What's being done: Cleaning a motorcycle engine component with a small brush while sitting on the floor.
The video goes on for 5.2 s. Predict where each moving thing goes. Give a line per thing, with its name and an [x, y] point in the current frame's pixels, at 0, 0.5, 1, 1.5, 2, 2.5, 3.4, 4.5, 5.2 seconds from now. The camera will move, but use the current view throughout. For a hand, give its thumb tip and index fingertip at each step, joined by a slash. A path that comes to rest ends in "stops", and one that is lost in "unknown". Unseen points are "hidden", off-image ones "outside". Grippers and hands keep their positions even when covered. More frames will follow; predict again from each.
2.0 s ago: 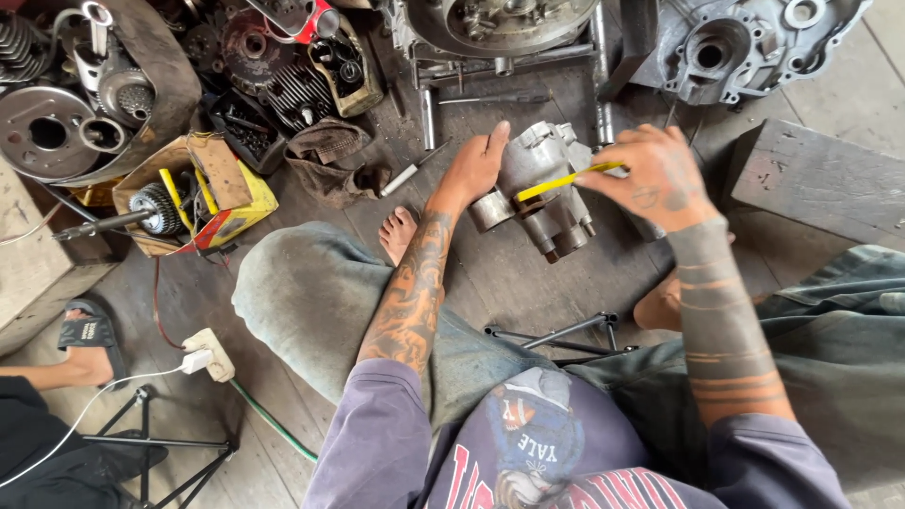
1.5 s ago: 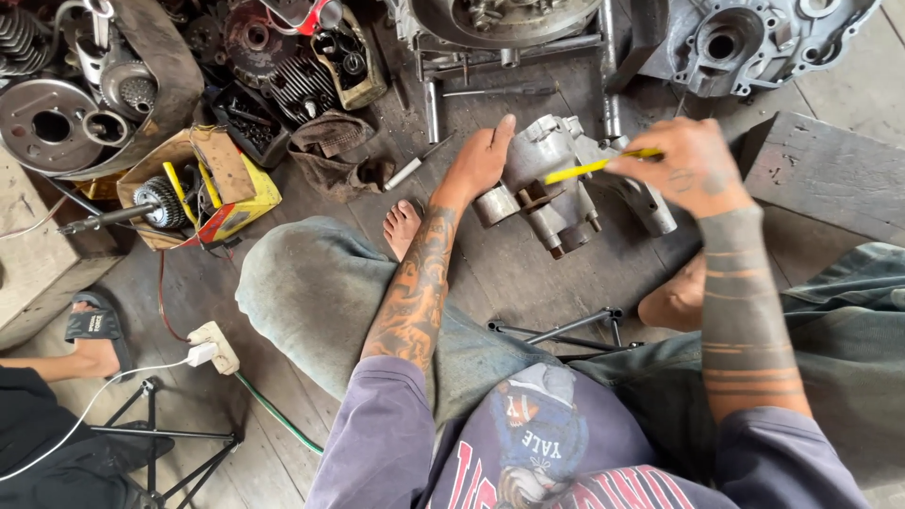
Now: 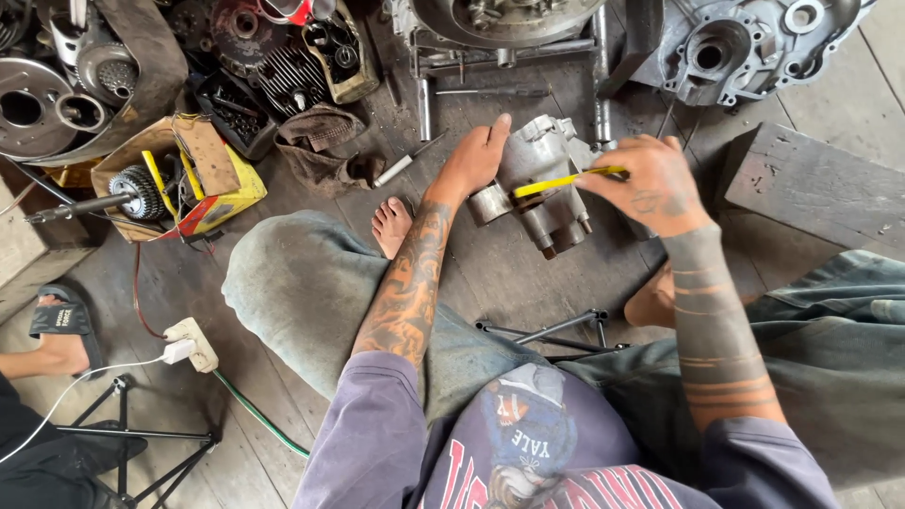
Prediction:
small yellow-handled brush: [591, 175] [638, 167] [638, 157] [624, 181] [622, 225] [640, 233] [648, 229] [637, 221] [658, 216]
right hand: [580, 186]/[595, 171] [640, 172]/[650, 170] [628, 161]/[647, 153] [624, 177]/[630, 205] [618, 203]/[617, 232] [636, 223]/[645, 256] [653, 227]/[672, 261] [634, 228]/[627, 219] [656, 219]/[650, 215]

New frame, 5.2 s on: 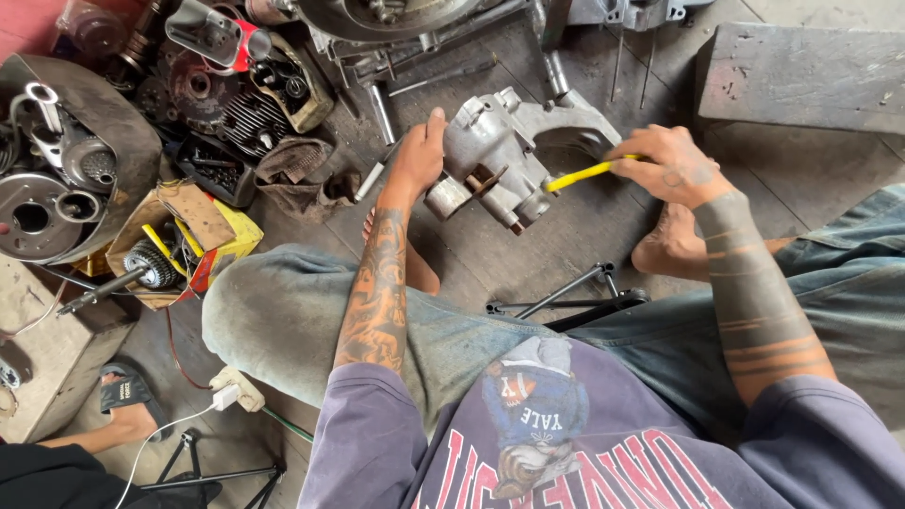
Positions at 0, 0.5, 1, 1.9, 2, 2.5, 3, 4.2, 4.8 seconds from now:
small yellow-handled brush: [617, 164] [609, 167] [628, 162] [582, 193] [566, 191] [570, 186] [578, 206] [579, 198] [570, 192]
left hand: [434, 110]/[450, 137] [430, 110]/[447, 133] [431, 113]/[440, 134] [430, 107]/[444, 129] [430, 107]/[447, 132] [429, 106]/[450, 138] [426, 115]/[445, 142] [424, 109]/[441, 138] [428, 112]/[427, 151]
right hand: [614, 168]/[610, 165] [607, 171]/[601, 168] [633, 163]/[638, 161] [578, 198]/[593, 219] [565, 201]/[576, 219] [570, 201]/[581, 212] [579, 213]/[604, 221] [577, 214]/[580, 218] [565, 200]/[584, 208]

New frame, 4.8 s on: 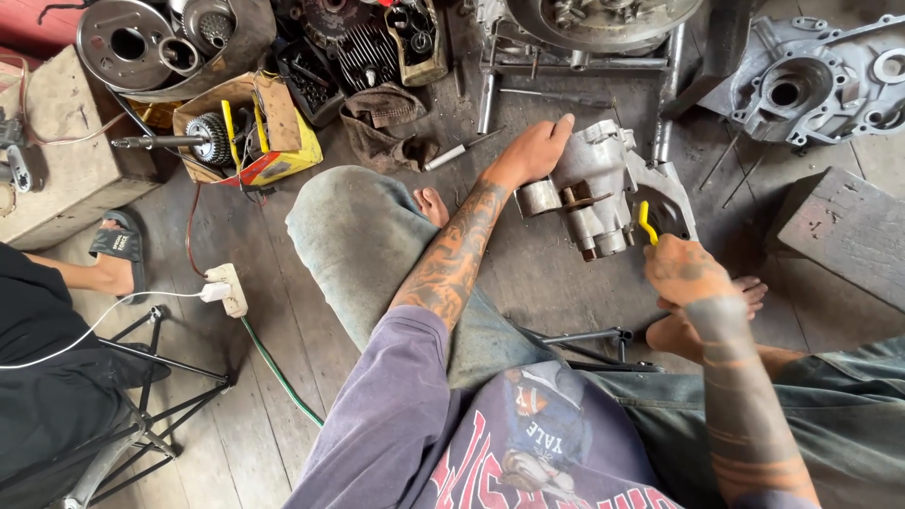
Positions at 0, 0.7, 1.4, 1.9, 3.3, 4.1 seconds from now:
small yellow-handled brush: [656, 247] [656, 245] [660, 247] [660, 238] [683, 243] [655, 250]
left hand: [568, 118]/[544, 152] [569, 119]/[558, 153] [571, 116]/[547, 151] [572, 114]/[563, 147] [571, 115]/[548, 151] [568, 118]/[559, 152]
right hand: [650, 253]/[660, 267] [649, 248]/[659, 271] [654, 250]/[660, 275] [643, 245]/[659, 266] [681, 247]/[687, 277] [651, 255]/[647, 230]

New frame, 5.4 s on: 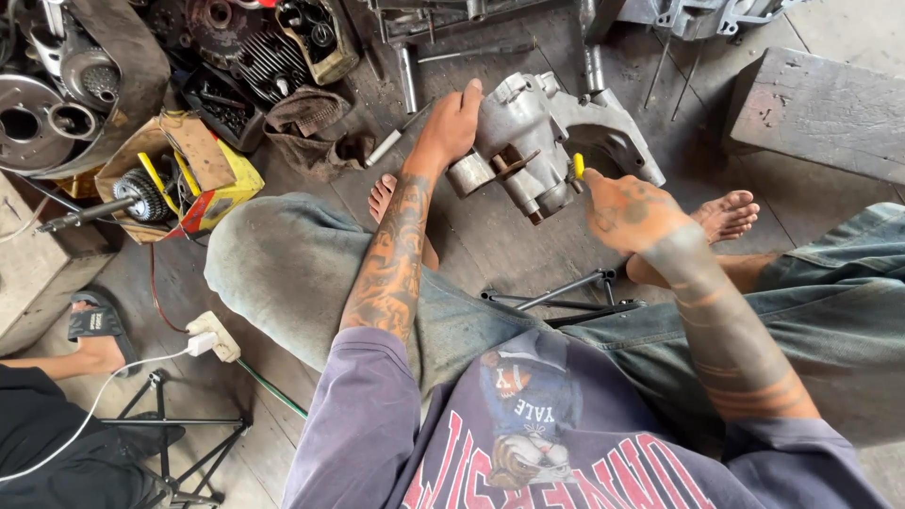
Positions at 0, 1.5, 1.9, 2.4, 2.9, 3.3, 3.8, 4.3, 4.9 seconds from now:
small yellow-handled brush: [593, 195] [591, 200] [588, 201] [587, 195] [590, 199] [558, 221] [583, 202] [588, 200] [592, 187]
right hand: [602, 209]/[599, 199] [593, 210]/[597, 202] [588, 215]/[591, 187] [598, 187]/[591, 162] [592, 217]/[590, 180] [573, 245]/[560, 192] [586, 213]/[563, 182] [594, 215]/[562, 180] [595, 197]/[572, 180]

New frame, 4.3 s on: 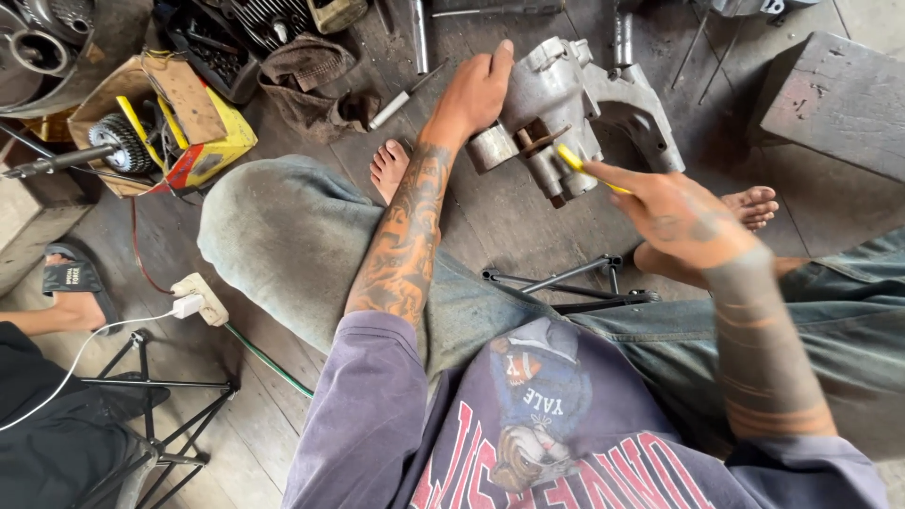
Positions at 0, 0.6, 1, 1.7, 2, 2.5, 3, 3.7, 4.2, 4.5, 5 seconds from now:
small yellow-handled brush: [618, 185] [622, 171] [616, 172] [613, 177] [619, 182] [615, 179] [635, 180] [639, 153] [596, 171] [658, 147] [608, 165]
left hand: [506, 47]/[494, 96] [508, 48]/[505, 84] [508, 48]/[493, 99] [503, 48]/[498, 92] [505, 48]/[500, 95] [503, 50]/[503, 79] [505, 48]/[504, 79] [506, 49]/[507, 78] [504, 46]/[494, 87] [499, 37]/[492, 71] [508, 38]/[505, 68]
right hand: [622, 202]/[592, 161] [623, 182]/[600, 163] [615, 179]/[593, 161] [607, 188]/[587, 166] [614, 192]/[595, 167] [612, 190]/[591, 170] [631, 189]/[611, 172] [621, 163]/[597, 154] [565, 183]/[552, 183] [616, 150]/[601, 153] [576, 173]/[560, 189]

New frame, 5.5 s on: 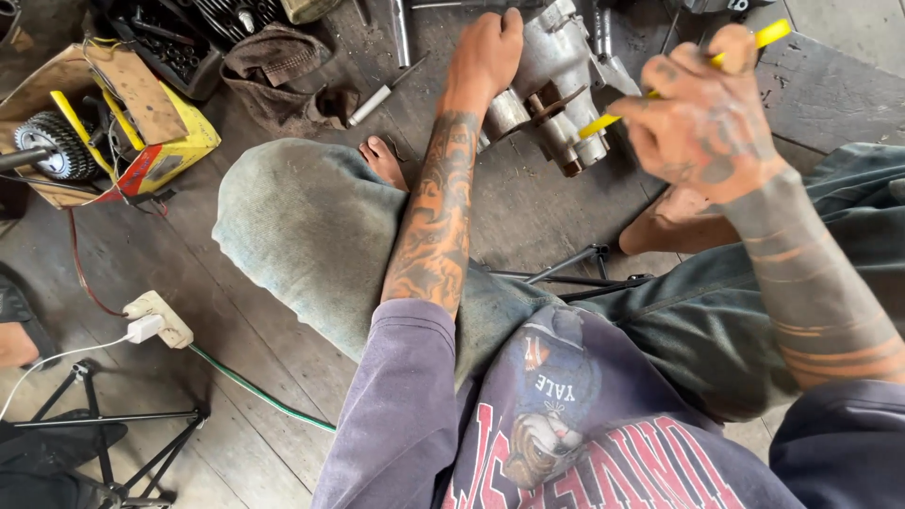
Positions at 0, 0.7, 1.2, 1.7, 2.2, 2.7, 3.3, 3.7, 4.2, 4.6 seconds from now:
small yellow-handled brush: [676, 83] [616, 127] [615, 124] [622, 114] [633, 103] [650, 93] [633, 112] [639, 105] [630, 110] [636, 100]
right hand: [634, 114]/[623, 120] [597, 155]/[577, 160] [598, 152]/[581, 157] [601, 139]/[585, 155] [606, 122]/[588, 135] [619, 108]/[601, 123] [606, 139]/[587, 147] [610, 124]/[595, 138] [604, 134]/[591, 144] [605, 123]/[596, 134]

